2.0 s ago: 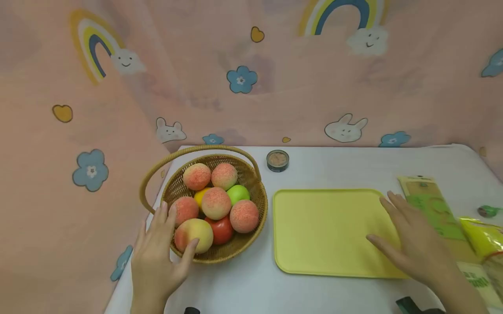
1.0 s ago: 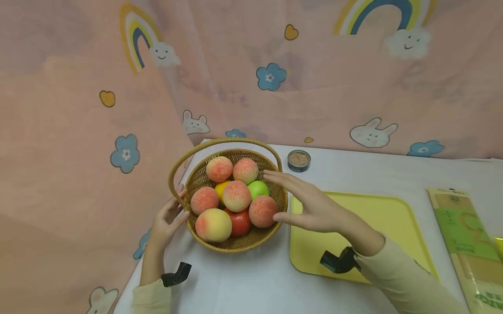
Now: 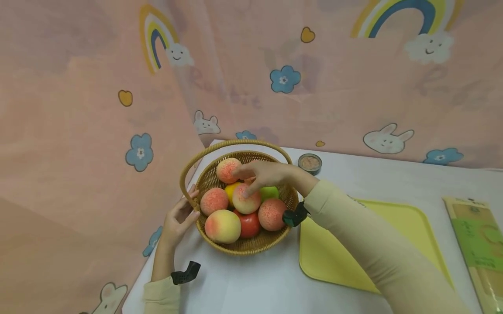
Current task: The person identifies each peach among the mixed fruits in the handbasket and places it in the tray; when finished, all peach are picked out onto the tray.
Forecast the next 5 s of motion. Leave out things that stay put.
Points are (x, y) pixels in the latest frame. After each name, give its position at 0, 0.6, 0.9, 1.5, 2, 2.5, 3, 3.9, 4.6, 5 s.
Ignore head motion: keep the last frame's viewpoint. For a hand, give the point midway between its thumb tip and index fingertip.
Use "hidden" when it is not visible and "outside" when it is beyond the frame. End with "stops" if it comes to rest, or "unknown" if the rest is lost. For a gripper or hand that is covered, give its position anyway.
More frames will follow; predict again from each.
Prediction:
pink peach: (246, 200) (247, 199) (247, 199) (247, 192) (298, 194) (330, 200) (326, 203) (325, 204) (325, 204) hidden
right hand: (245, 185) (251, 194) (252, 194) (252, 190) (304, 192) (335, 197) (331, 199) (339, 195) (314, 193) (283, 186)

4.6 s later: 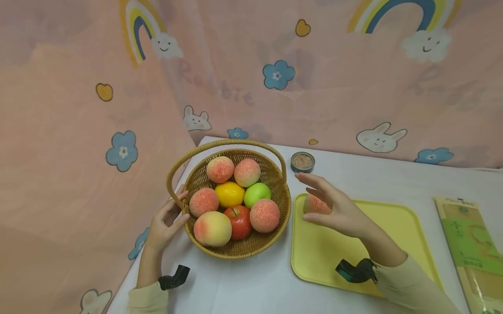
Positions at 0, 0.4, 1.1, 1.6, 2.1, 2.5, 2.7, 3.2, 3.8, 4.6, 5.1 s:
pink peach: (220, 169) (220, 169) (220, 169) (220, 169) (219, 169) (219, 171) (219, 171) (219, 171) (213, 171) (211, 181) (246, 200)
right hand: (307, 194) (275, 188) (226, 167) (222, 158) (222, 164) (226, 168) (227, 168) (227, 168) (219, 169) (218, 178) (252, 195)

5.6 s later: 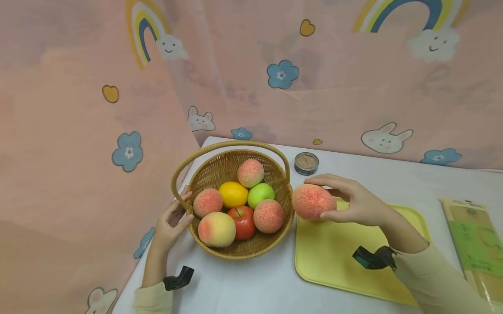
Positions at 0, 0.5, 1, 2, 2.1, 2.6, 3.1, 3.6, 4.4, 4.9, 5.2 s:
pink peach: (314, 201) (357, 204) (363, 212) stops
right hand: (319, 198) (364, 201) (371, 206) (376, 205) (378, 204) (364, 207) (314, 204) (270, 187) (246, 160) (251, 164) (253, 166)

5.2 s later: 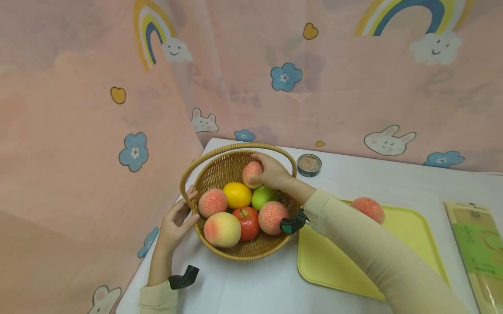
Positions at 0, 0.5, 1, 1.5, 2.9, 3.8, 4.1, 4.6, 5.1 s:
pink peach: (253, 174) (252, 174) (252, 174) (243, 171) (376, 208) (413, 220) (410, 220) stops
right hand: (257, 167) (257, 168) (256, 169) (248, 166) (385, 208) (418, 218) (415, 217) (424, 209) (385, 211)

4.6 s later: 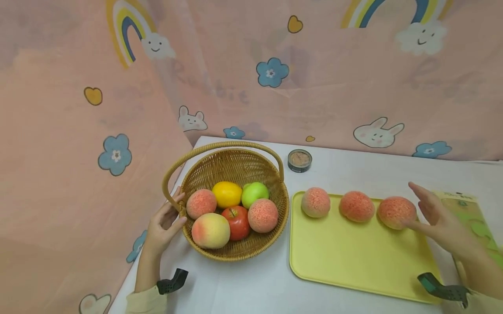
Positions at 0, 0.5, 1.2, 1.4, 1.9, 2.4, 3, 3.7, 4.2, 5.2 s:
pink peach: (201, 203) (201, 203) (201, 203) (201, 203) (201, 203) (200, 204) (200, 202) (202, 191) (209, 193) (306, 224)
right hand: (412, 201) (374, 205) (262, 200) (239, 195) (210, 188) (209, 199) (209, 200) (209, 189) (215, 190) (312, 220)

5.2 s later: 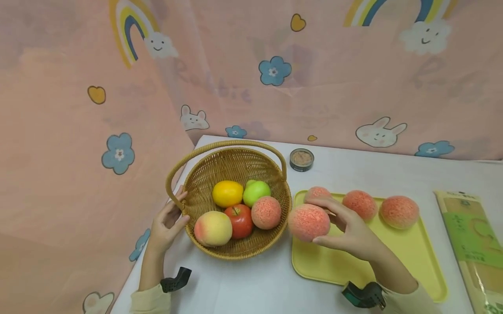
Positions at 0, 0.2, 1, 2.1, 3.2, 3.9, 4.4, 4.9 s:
pink peach: (309, 222) (319, 232) (321, 246) stops
yellow peach with red blush: (213, 229) (213, 229) (213, 229) (213, 229) (213, 229) (213, 228) (212, 227) (230, 218)
right hand: (315, 219) (325, 227) (325, 241) (315, 229) (218, 208) (213, 227) (215, 227) (235, 216)

